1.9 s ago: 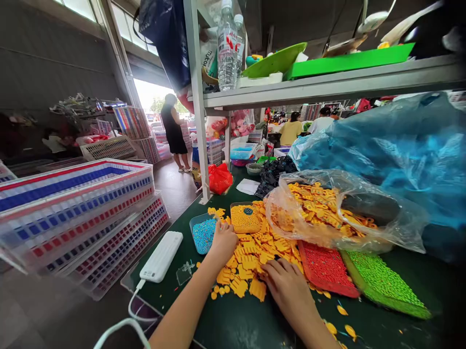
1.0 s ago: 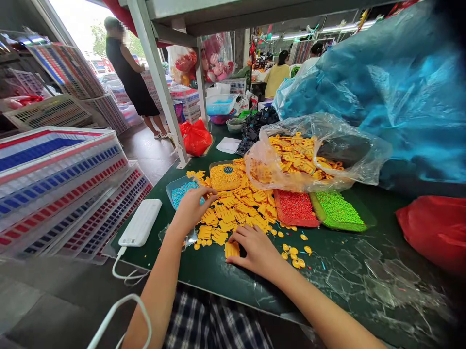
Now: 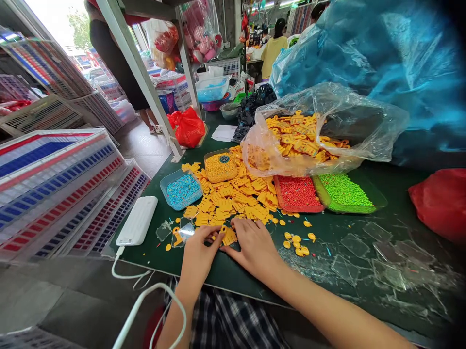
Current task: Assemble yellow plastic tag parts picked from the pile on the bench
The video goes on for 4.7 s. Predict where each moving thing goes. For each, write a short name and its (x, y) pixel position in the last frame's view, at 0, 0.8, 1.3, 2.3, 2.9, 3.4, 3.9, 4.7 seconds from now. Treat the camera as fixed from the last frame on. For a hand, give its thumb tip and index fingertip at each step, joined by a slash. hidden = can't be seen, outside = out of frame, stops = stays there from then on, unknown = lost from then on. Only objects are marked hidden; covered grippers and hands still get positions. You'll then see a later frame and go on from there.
yellow plastic tag with ring loop: (229, 236) (224, 242) (227, 246) (218, 249) (217, 244) (218, 247) stops
left hand: (223, 232)/(224, 230) (215, 230)/(212, 227) (217, 234)/(223, 235) (160, 187)/(164, 189) (180, 195)/(175, 195) (201, 197)/(200, 199) (227, 240)/(228, 241) (181, 189)/(176, 193)
right hand: (223, 245)/(229, 227) (225, 251)/(227, 244) (222, 254)/(223, 239) (222, 253)/(213, 253) (223, 244)/(216, 248) (221, 258)/(221, 246) (226, 258)/(231, 243) (224, 260)/(232, 242)

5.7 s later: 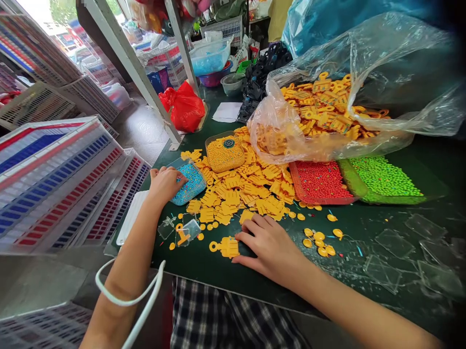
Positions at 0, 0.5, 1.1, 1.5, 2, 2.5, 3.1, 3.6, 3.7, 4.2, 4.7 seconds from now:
left hand: (187, 178)/(184, 183) (186, 175)/(183, 180) (231, 237)/(232, 239) (227, 238)/(232, 237) (230, 246)/(238, 242) (224, 240)/(226, 232) (230, 155)/(229, 157) (238, 158)/(235, 159) (239, 156)/(234, 157) (243, 224)/(242, 224) (224, 232)/(226, 229)
right hand: (233, 261)/(239, 242) (233, 261)/(240, 242) (232, 260)/(241, 241) (232, 260)/(241, 243) (232, 258)/(242, 242) (233, 260)/(241, 242) (228, 253)/(243, 239) (231, 244)/(244, 233) (232, 242)/(245, 232) (280, 200)/(272, 197) (343, 193)/(334, 195)

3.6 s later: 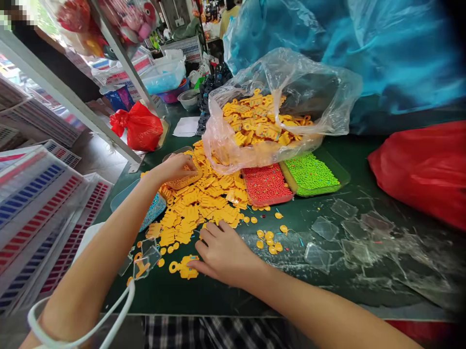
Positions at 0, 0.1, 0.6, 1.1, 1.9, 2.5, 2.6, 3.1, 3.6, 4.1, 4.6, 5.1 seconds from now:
yellow plastic tag with ring loop: (186, 268) (186, 267) (186, 273) (186, 272) (192, 272) (187, 276) (186, 276) (190, 275) (188, 274) (181, 276) stops
left hand: (196, 175)/(194, 175) (196, 172)/(192, 174) (192, 245)/(195, 243) (177, 256)/(182, 252) (185, 270)/(193, 269) (175, 267)/(186, 263) (176, 265)/(186, 262) (179, 264)/(189, 258) (172, 263)/(184, 257) (160, 259)/(172, 254) (185, 172)/(184, 172) (190, 169)/(187, 170)
right hand: (184, 268)/(202, 251) (186, 265)/(203, 250) (226, 213)/(222, 210) (282, 195)/(276, 197) (283, 192)/(285, 195) (210, 246)/(217, 245) (196, 264)/(201, 264) (188, 273)/(192, 272) (181, 273)/(187, 275) (179, 271)/(183, 268) (196, 240)/(196, 238) (232, 255)/(230, 251)

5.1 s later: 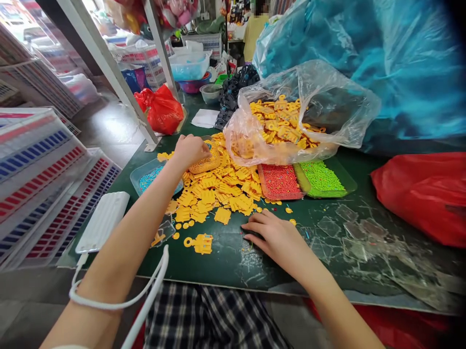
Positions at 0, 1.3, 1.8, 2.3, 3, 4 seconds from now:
left hand: (212, 155)/(207, 156) (194, 238)/(199, 238) (203, 248)/(208, 248) (206, 239)/(208, 240) (200, 236)/(203, 236) (183, 194)/(184, 200)
right hand: (246, 236)/(244, 233) (207, 242)/(207, 241) (213, 256)/(211, 251) (219, 266)/(220, 252) (220, 267)/(224, 271) (219, 230)/(214, 233)

